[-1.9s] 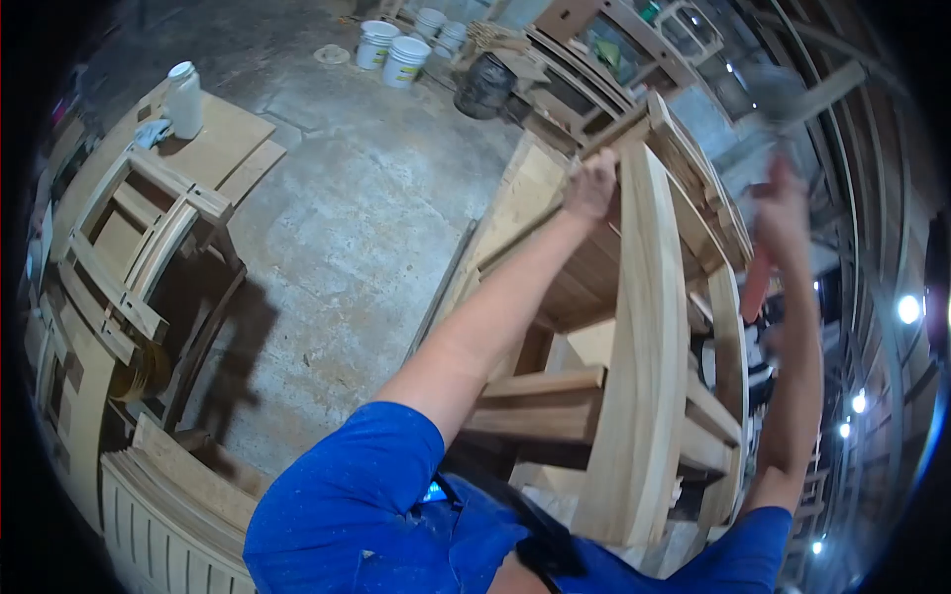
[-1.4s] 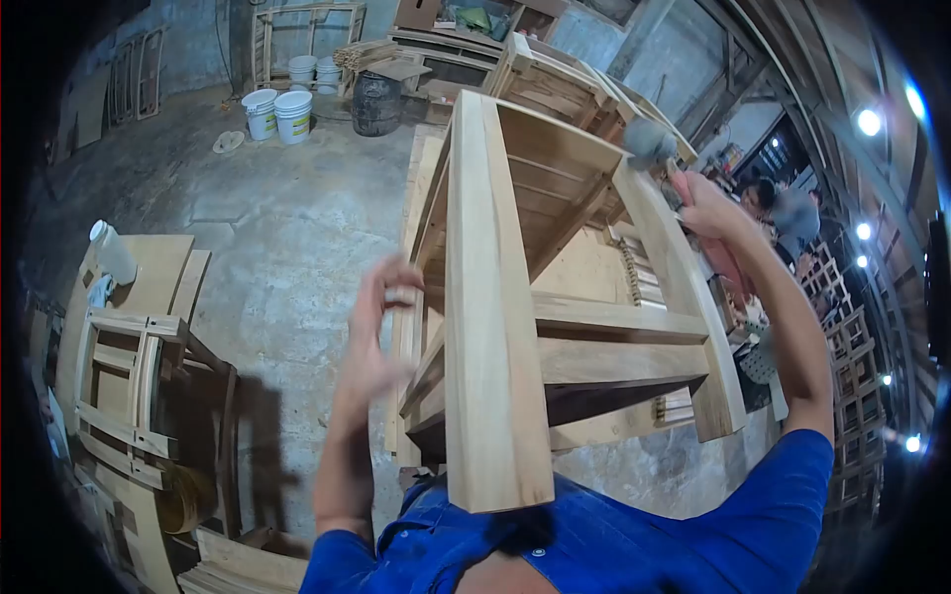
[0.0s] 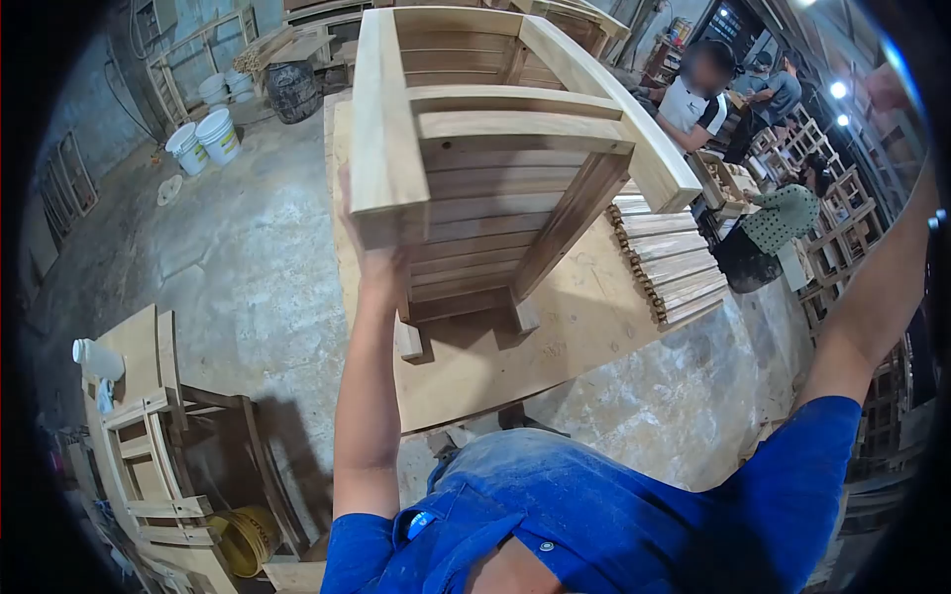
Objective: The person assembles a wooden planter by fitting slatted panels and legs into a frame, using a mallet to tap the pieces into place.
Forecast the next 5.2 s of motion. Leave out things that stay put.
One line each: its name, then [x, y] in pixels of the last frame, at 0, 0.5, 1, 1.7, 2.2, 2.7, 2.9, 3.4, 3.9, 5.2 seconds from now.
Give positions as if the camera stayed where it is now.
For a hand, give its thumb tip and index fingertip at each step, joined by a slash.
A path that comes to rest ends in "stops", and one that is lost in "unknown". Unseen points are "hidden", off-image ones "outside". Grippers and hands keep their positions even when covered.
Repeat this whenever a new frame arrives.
rubber mallet with red handle: hidden [676, 178] [599, 299] [563, 332] stops
assembled slatted wooden unit: [498, 178] [472, 176] [475, 183] [467, 129] [479, 165] stops
wooden side frame with legs: [152, 463] [152, 463] [152, 463] [152, 463] [152, 463] [152, 463] [152, 463] [143, 455] [222, 442] [635, 272]
wooden side frame with legs: [146, 493] [146, 493] [146, 493] [146, 493] [146, 493] [146, 493] [146, 493] [154, 489] [163, 496] [382, 368]
left hand: [414, 184]/[381, 165] [381, 193]/[376, 193] [415, 217]/[386, 212] [442, 153]/[416, 152] [508, 307]/[468, 289] [264, 525]/[240, 536] [194, 548]/[193, 561] [177, 524]/[188, 532] [186, 533]/[194, 537] [349, 410]/[333, 385]

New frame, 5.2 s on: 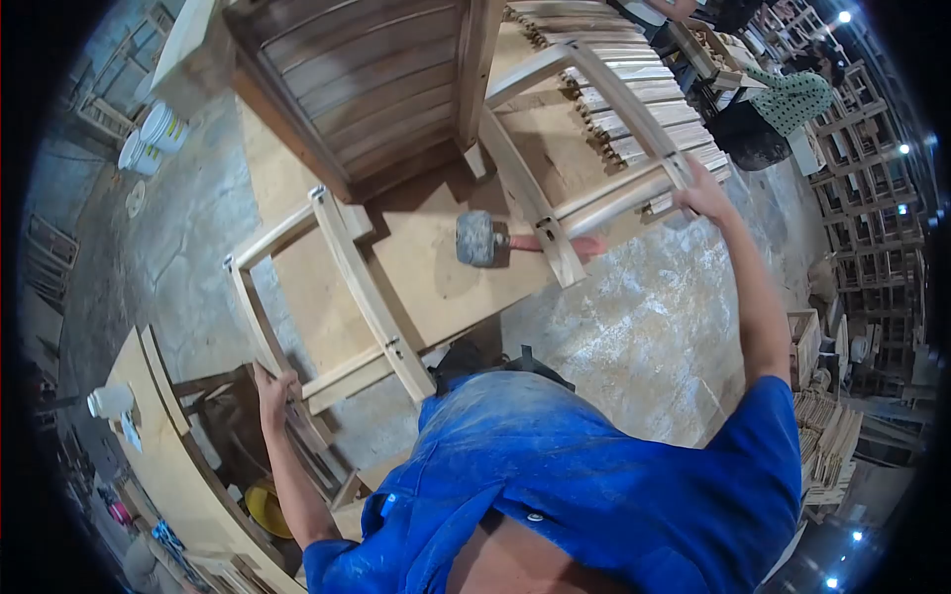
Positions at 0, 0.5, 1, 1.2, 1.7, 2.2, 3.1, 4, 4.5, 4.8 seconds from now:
rubber mallet with red handle: [513, 242] [513, 242] [513, 242] [513, 242] [513, 242] [513, 242] [485, 311] [409, 406] [631, 287] [619, 300]
assembled slatted wooden unit: [364, 82] [364, 82] [364, 82] [339, 59] [429, 21] [442, 41] [386, 77] stops
wooden side frame with legs: [587, 156] [551, 109] [589, 111] [604, 117] [620, 113] [652, 143] [573, 236] [488, 234] stops
left hand: [291, 375]/[275, 352] [288, 353]/[257, 344] [293, 221]/[233, 200] [301, 115]/[273, 104] [389, 60]/[355, 75] [513, 4]/[451, 12] [493, 327]/[489, 317] [402, 412]/[404, 399] [387, 396]/[341, 360] [395, 374]/[354, 363]
right hand: [679, 198]/[677, 159] [631, 154]/[629, 121] [670, 157]/[667, 121] [687, 166]/[683, 127] [702, 186]/[703, 145] [730, 230]/[734, 193] [675, 322]/[680, 273] [556, 331]/[575, 260] [599, 328]/[606, 318] [589, 317]/[603, 306]

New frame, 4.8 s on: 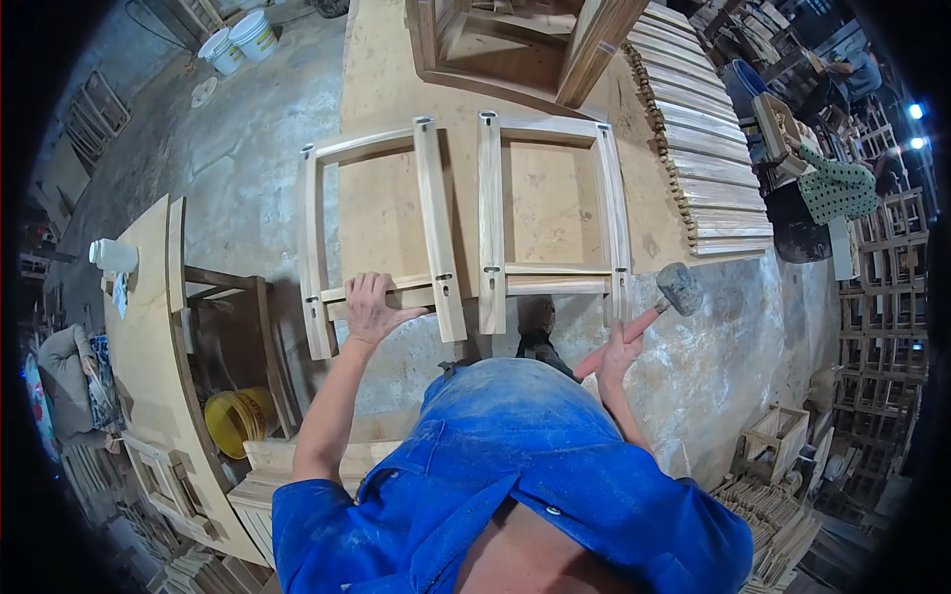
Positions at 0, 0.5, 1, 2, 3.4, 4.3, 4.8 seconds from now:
rubber mallet with red handle: [651, 313] [666, 275] [668, 219] [604, 256] stops
wooden side frame with legs: [553, 215] [569, 199] [582, 159] stops
wooden side frame with legs: [379, 238] [425, 195] [445, 172] [450, 164] stops
slatted wooden panel: hidden hidden hidden [311, 555] outside [436, 20] outside
left hand: [425, 310]/[390, 285] [460, 262]/[431, 233] [488, 227]/[459, 199] [364, 522]/[334, 543] outside outside [338, 0]/outside
right hand: [619, 321]/[634, 316] [630, 273]/[647, 279] [640, 225]/[654, 230] [608, 271]/[612, 250] outside outside [575, 32]/[602, 34]

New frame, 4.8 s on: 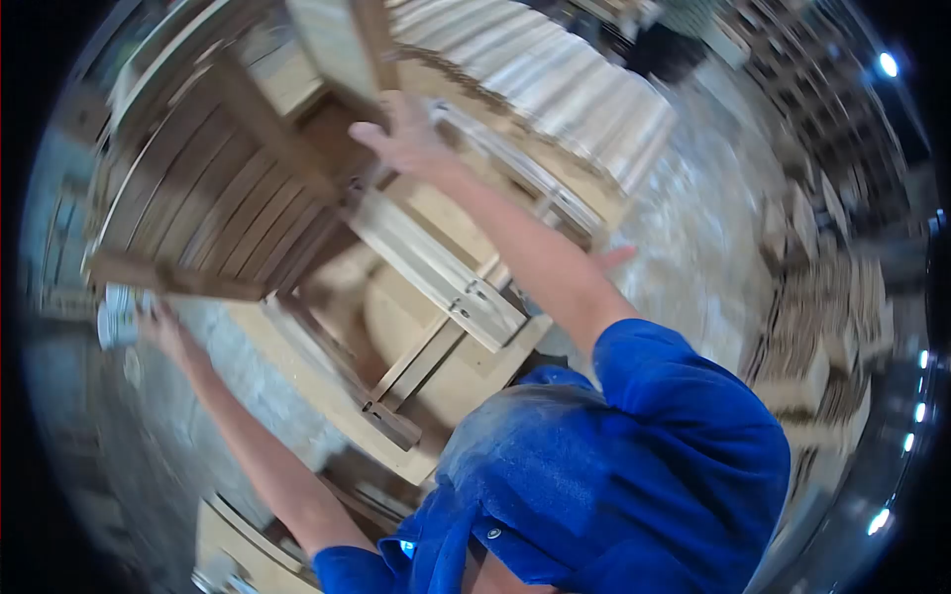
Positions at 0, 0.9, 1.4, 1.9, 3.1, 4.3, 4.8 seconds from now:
curved wooden rail: hidden [672, 149] [678, 191] [731, 179] [535, 99] [329, 101] hidden
curved wooden rail: hidden [665, 144] [670, 190] [676, 165] [215, 338] hidden hidden
left hand: [161, 297]/[149, 294] [587, 247]/[576, 213] [663, 208]/[662, 217] [677, 174]/[672, 154] [160, 318]/[158, 329] [223, 330]/[225, 336] outside
right hand: [369, 131]/[394, 101] [633, 182]/[647, 182] [666, 251]/[670, 246] [771, 219]/[762, 210] [454, 145]/[461, 139] [361, 196]/[368, 188] [381, 400]/[375, 385]

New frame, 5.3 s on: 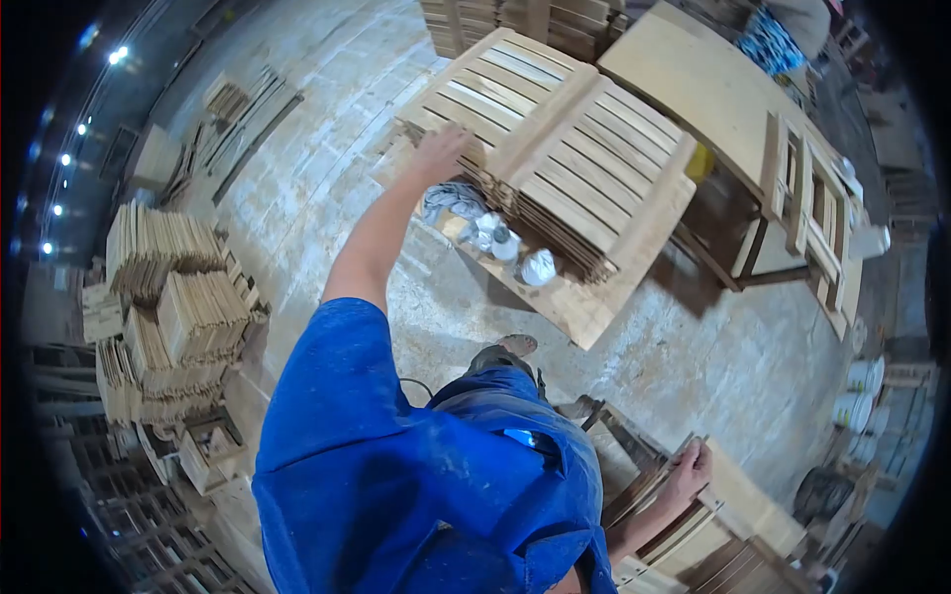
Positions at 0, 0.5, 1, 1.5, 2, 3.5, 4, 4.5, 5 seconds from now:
rubber mallet with red handle: [531, 579] [531, 579] [531, 579] [531, 579] [531, 579] hidden outside outside outside
curved slatted wooden panel: [490, 97] [468, 96] [679, 149] outside outside outside [723, 590] outside outside
left hand: [457, 166]/[469, 134] [452, 167]/[459, 152] [650, 78]/[648, 43] unknown
right hand: [698, 443]/[695, 440] [666, 336]/[674, 333] [701, 384]/[736, 365] outside outside unknown

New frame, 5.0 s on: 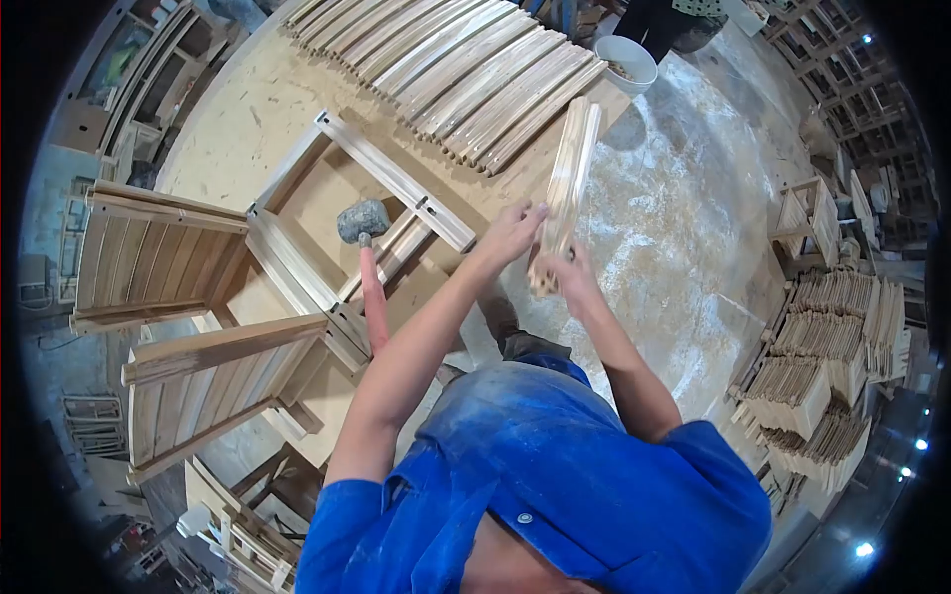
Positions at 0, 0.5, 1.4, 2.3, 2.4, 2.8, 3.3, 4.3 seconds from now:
curved wooden rail: [576, 186] [603, 216] [554, 248] [289, 274] [314, 228] [196, 418] [214, 399] [213, 375]
curved wooden rail: [559, 190] [502, 233] [217, 561] [195, 460] [181, 452] [195, 491] [192, 467] [191, 463]
left hand: [543, 210]/[539, 212] [492, 221]/[510, 202] [222, 534]/[218, 531] [200, 457]/[199, 458] [207, 454]/[204, 454] [153, 510]/[139, 515] [131, 446]/[130, 450] [327, 332]/[306, 312]
right hand: [541, 257]/[551, 239] [631, 276]/[610, 278] [483, 267]/[489, 222] [309, 350]/[319, 337] [331, 335]/[341, 327] [218, 444]/[234, 409] [121, 396]/[145, 375] [382, 301]/[375, 289]

